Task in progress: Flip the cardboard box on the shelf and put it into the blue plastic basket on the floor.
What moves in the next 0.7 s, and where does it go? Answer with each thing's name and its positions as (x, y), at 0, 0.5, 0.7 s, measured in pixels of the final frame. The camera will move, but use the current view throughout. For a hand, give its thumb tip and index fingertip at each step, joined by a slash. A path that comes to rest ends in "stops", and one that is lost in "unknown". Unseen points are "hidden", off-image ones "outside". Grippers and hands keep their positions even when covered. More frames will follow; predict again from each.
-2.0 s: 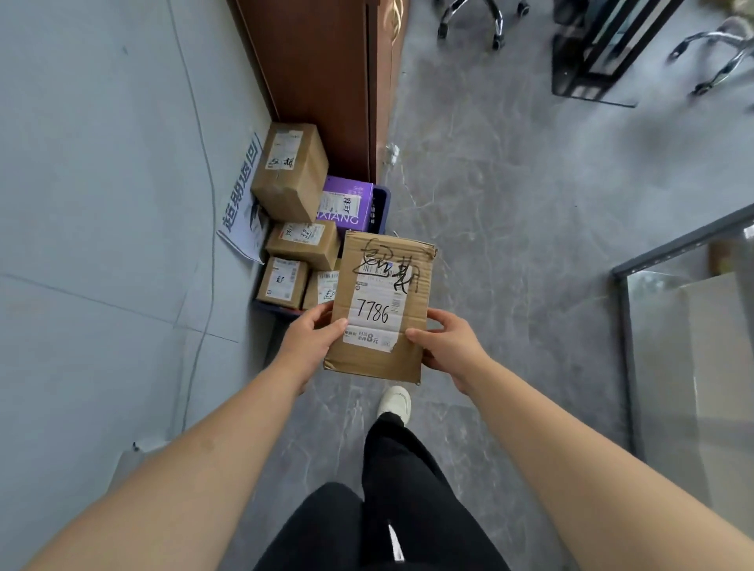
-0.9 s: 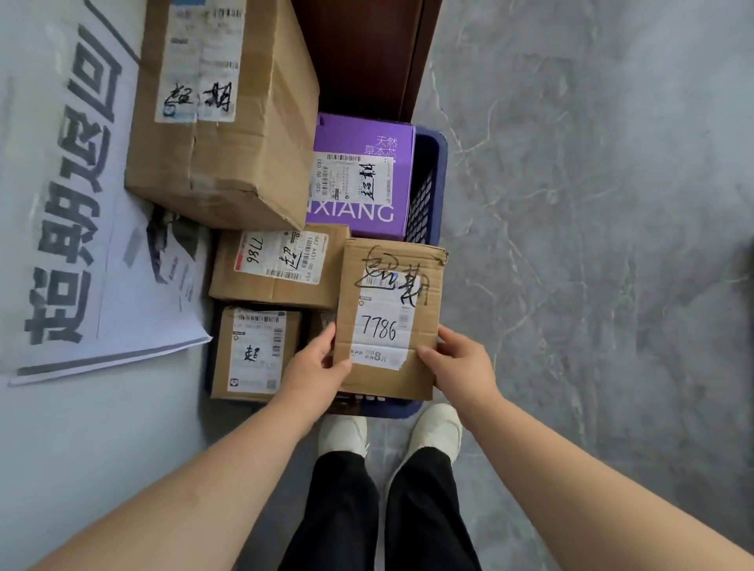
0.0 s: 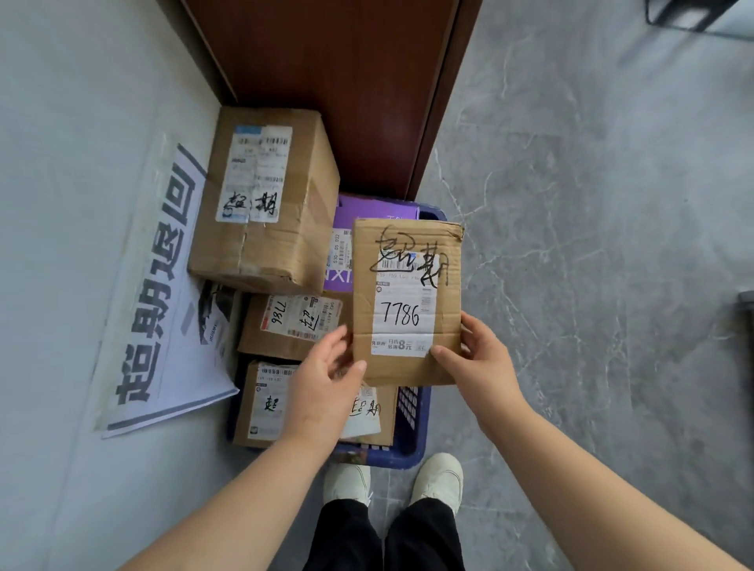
small cardboard box marked 7786: (406, 303) (369, 218) (364, 212)
left hand: (363, 366)/(348, 324) (359, 281)/(338, 243) (358, 298)/(339, 255)
right hand: (436, 349)/(444, 311) (398, 269)/(412, 219) (392, 265)/(408, 216)

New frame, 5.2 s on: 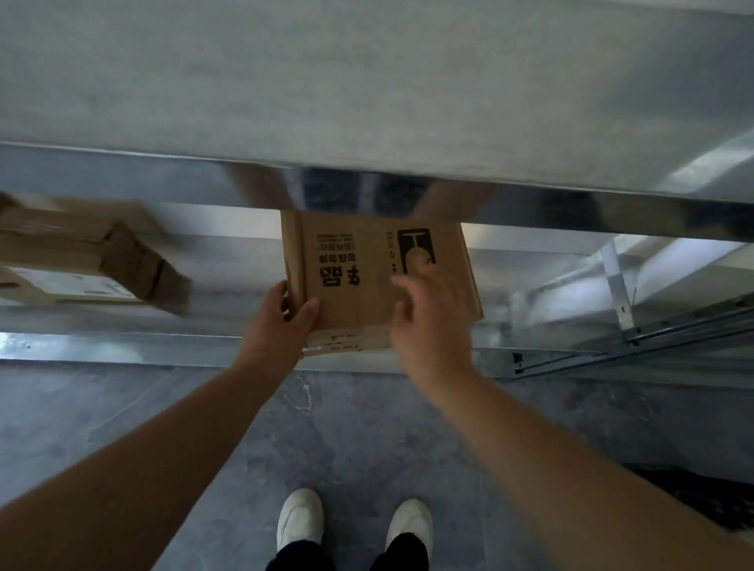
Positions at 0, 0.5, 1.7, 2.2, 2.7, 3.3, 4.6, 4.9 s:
larger cardboard box with fragile symbol: (377, 271) (381, 287) (364, 277) (359, 263) (343, 265) (325, 285) (294, 349) (273, 400)
left hand: (314, 297)/(309, 287) (293, 342)/(285, 297) (268, 337)/(266, 288) (258, 359)/(267, 324) (218, 276)/(252, 289) (206, 274)/(217, 266) (190, 325)/(239, 344) (162, 388)/(211, 399)
right hand: (401, 301)/(398, 267) (436, 339)/(460, 301) (448, 319)/(450, 284) (431, 326)/(436, 301) (443, 268)/(430, 276) (376, 351)/(448, 239) (331, 346)/(346, 318) (305, 415)/(318, 384)

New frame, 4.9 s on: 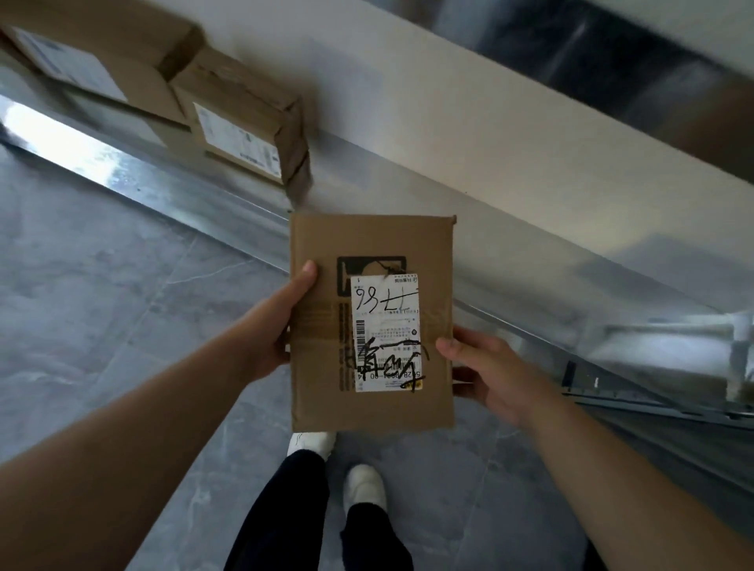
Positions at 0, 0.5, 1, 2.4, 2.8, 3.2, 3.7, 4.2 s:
larger cardboard box with fragile symbol: (372, 321) (224, 403) outside outside outside outside outside outside
left hand: (323, 268)/(333, 296) (123, 421)/(167, 402) outside outside outside outside outside outside
right hand: (431, 346)/(429, 324) (291, 383)/(289, 366) outside outside outside outside outside outside

